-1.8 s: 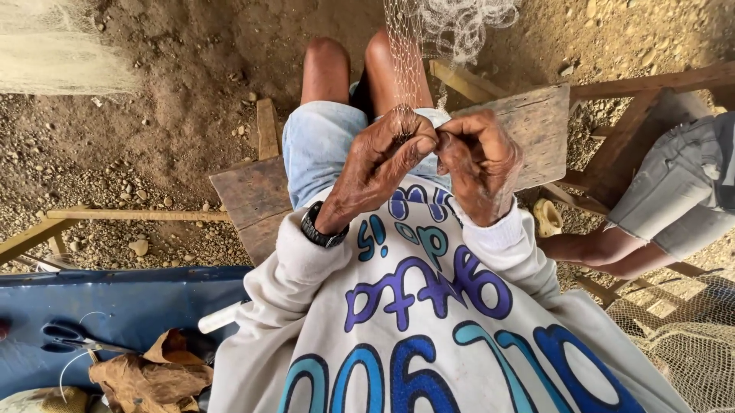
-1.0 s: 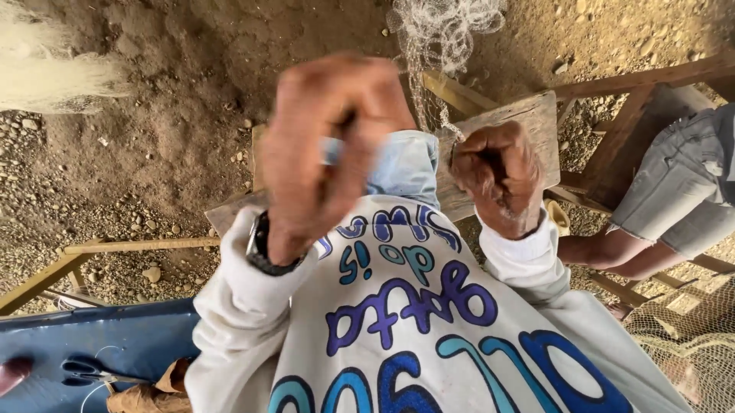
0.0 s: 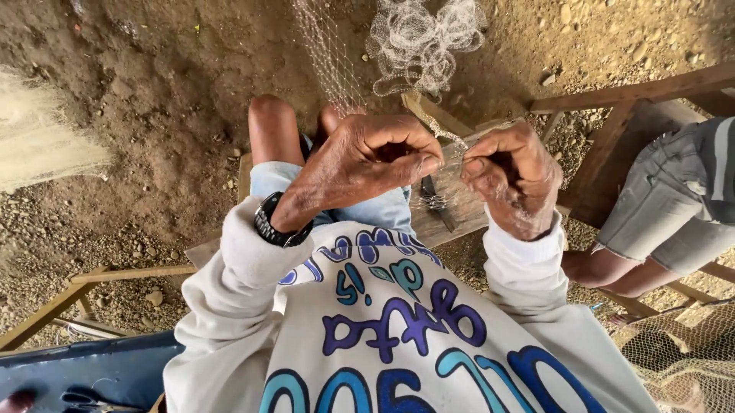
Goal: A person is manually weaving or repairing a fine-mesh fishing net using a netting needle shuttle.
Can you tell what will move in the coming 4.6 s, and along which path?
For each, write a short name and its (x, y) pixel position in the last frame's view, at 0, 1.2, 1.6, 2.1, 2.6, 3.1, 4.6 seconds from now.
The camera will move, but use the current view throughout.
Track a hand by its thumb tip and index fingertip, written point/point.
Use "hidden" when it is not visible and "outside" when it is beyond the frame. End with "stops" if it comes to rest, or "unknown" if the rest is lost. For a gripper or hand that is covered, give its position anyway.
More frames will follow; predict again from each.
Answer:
white fine-mesh fishing net: (342, 80) (350, 63) (351, 69) (334, 77) stops
left hand: (438, 163)/(439, 173) (426, 155)/(434, 152) (423, 161)/(433, 158) (401, 151)/(410, 152) (405, 144)/(406, 146) (411, 159)/(413, 162) (408, 155)/(414, 155)
right hand: (493, 167)/(482, 143) (438, 155)/(443, 139) (435, 153)/(434, 135) (439, 147)/(441, 163) (416, 166)/(419, 151) (430, 153)/(432, 145) (437, 155)/(430, 155)

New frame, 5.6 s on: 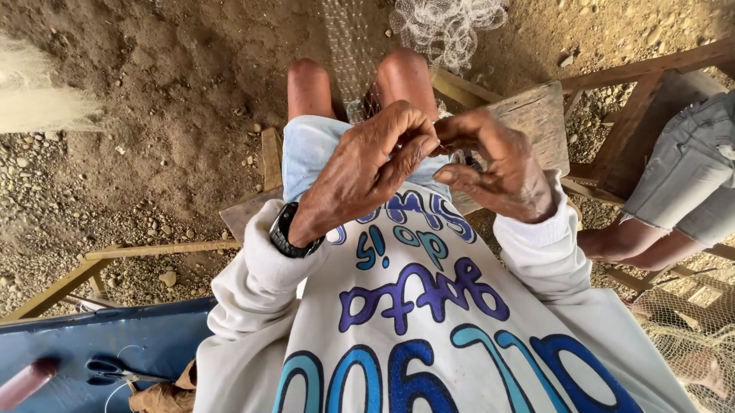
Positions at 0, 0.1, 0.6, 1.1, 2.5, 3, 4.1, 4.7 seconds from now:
white fine-mesh fishing net: (353, 67) (350, 69) (367, 69) (370, 68) (361, 70) (355, 71) (374, 71) (364, 75)
left hand: (428, 140)/(429, 142) (427, 143)/(424, 146) (438, 150)/(441, 151) (437, 159)/(446, 159) (433, 150)/(427, 156) (431, 146)/(435, 150) (436, 173)/(449, 167) (423, 149)/(442, 143)
right hand: (446, 161)/(441, 141) (450, 163)/(445, 140) (452, 147)/(455, 138) (454, 154)/(458, 144) (472, 189)/(447, 142) (454, 153)/(452, 143) (451, 171)/(450, 146) (471, 154)/(466, 161)

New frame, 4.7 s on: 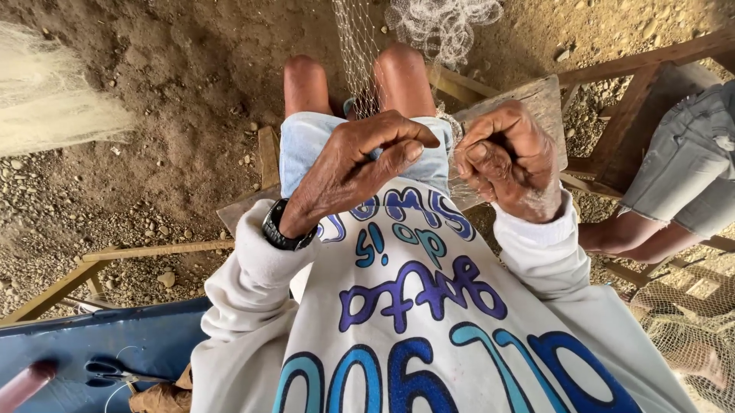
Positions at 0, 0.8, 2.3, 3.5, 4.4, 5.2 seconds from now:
white fine-mesh fishing net: (361, 67) (361, 65) (375, 64) (372, 57) (396, 65) (406, 67)
left hand: (421, 141)/(440, 135) (418, 139)/(427, 139) (429, 154)/(442, 144) (415, 131)/(415, 154) (418, 146)/(426, 151) (435, 163)/(444, 157)
right hand: (470, 147)/(465, 154) (438, 169)/(439, 165) (469, 140)/(461, 136) (474, 164)/(464, 164) (430, 184)/(438, 145) (449, 154)/(455, 139)

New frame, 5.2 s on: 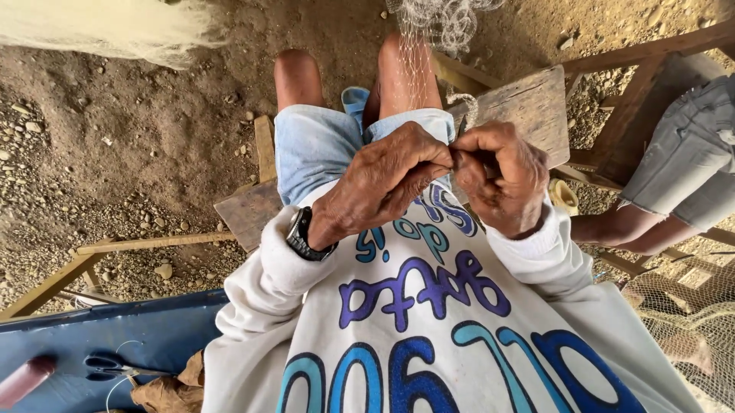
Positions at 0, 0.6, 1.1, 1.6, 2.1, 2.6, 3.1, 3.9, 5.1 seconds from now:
white fine-mesh fishing net: (416, 63) (423, 57) (418, 54) (412, 60) (413, 63) (428, 67) (434, 68) (426, 64) (427, 71)
left hand: (446, 167)/(456, 161) (445, 147)/(458, 139) (428, 138)/(438, 142) (438, 138)/(450, 140) (440, 141)/(440, 147) (447, 158)/(450, 166) (451, 173)/(469, 165) (435, 159)/(442, 153) (447, 172)/(449, 164)
right hand: (457, 153)/(464, 138) (472, 149)/(474, 140) (524, 190)/(481, 153) (556, 200)/(477, 143) (467, 179)/(466, 139) (464, 169)/(473, 146) (464, 158)/(468, 154) (468, 160)/(468, 157) (453, 151)/(451, 144)

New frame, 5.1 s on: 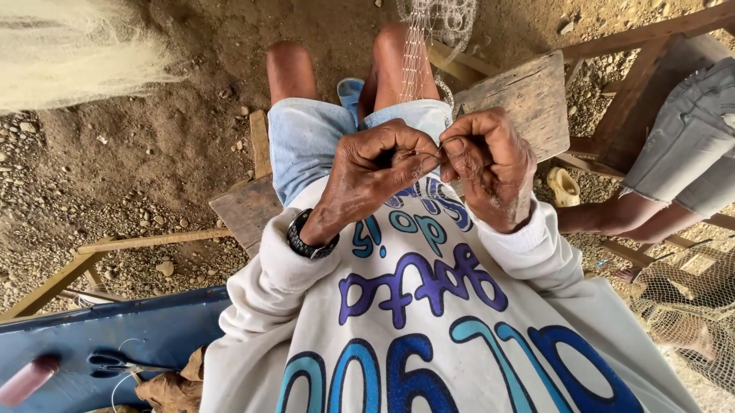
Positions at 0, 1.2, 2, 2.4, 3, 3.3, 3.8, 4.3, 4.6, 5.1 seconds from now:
white fine-mesh fishing net: (413, 60) (411, 61) (410, 59) (382, 60) (371, 65) (365, 64) (380, 65) (388, 66) stops
left hand: (436, 165)/(438, 156) (428, 158)/(433, 154) (426, 161)/(437, 158) (403, 152)/(412, 148) (408, 155)/(409, 157) (408, 151)/(412, 154) (414, 158)/(414, 160) (426, 157)/(416, 158) (421, 157)/(410, 165) (417, 170)/(417, 165)
right hand: (443, 142)/(441, 135) (454, 189)/(447, 155) (456, 212)/(431, 163) (512, 194)/(438, 156) (467, 212)/(428, 156) (444, 211)/(426, 160) (420, 178)/(419, 150) (433, 139)/(424, 140) (431, 151)/(421, 149) (442, 160)/(433, 156)

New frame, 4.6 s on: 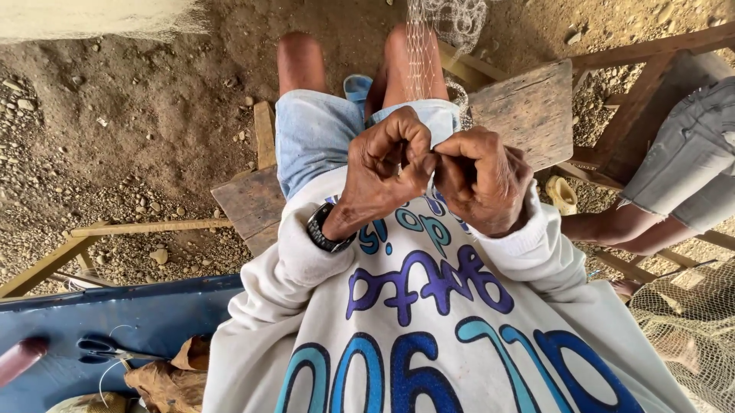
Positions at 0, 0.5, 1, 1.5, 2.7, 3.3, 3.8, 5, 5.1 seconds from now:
white fine-mesh fishing net: (420, 60) (414, 61) (426, 63) (419, 59) (400, 61) (409, 59) (412, 59) (420, 58) (420, 58)
left hand: (439, 153)/(428, 161) (437, 165)/(437, 160) (442, 166)/(428, 169) (430, 163)/(434, 150) (438, 154)/(445, 161) (447, 145)/(453, 149) (445, 148)/(450, 157) (423, 156)/(434, 156) (423, 155)/(433, 154)
right hand: (447, 148)/(438, 145) (456, 158)/(447, 154) (434, 161)/(429, 163) (460, 159)/(453, 161) (477, 146)/(479, 134) (473, 144)/(481, 126) (471, 144)/(483, 122) (462, 175)/(463, 147) (462, 174)/(463, 148)

